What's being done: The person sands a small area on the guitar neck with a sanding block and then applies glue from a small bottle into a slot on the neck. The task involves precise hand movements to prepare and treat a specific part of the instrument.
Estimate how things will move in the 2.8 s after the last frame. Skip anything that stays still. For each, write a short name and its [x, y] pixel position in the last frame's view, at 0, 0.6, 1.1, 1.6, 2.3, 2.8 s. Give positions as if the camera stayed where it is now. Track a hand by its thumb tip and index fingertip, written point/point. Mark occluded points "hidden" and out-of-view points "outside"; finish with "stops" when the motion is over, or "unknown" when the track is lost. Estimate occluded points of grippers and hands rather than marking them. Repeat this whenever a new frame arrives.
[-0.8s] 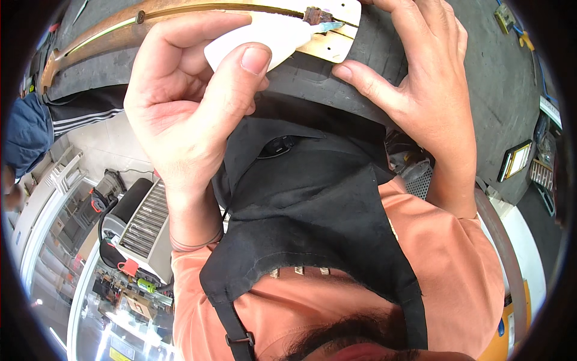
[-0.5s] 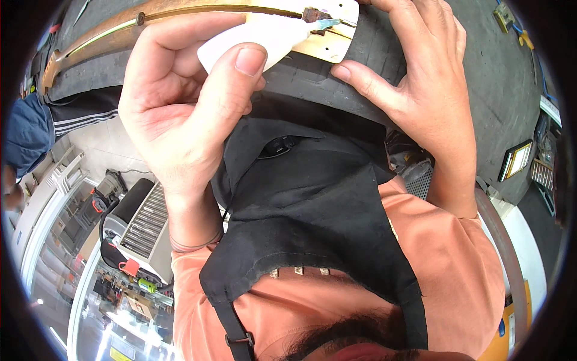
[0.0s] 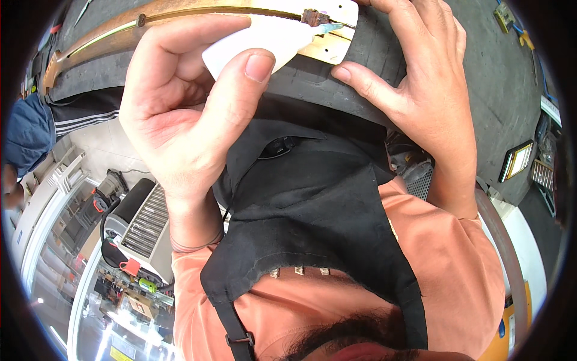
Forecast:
small white glue bottle with blue nozzle: [260, 43] [226, 42] [222, 46] [226, 35] [234, 12] [192, 31]
left hand: [252, 50]/[235, 15] [191, 51]/[201, 22] [197, 53]/[209, 29] [202, 43]/[220, 12] [214, 28]/outside [180, 55]/[201, 14]
right hand: [351, 68]/[365, 2] [355, 65]/[370, 2] [350, 76]/[364, 1] [361, 66]/outside [417, 12]/outside [443, 9]/outside

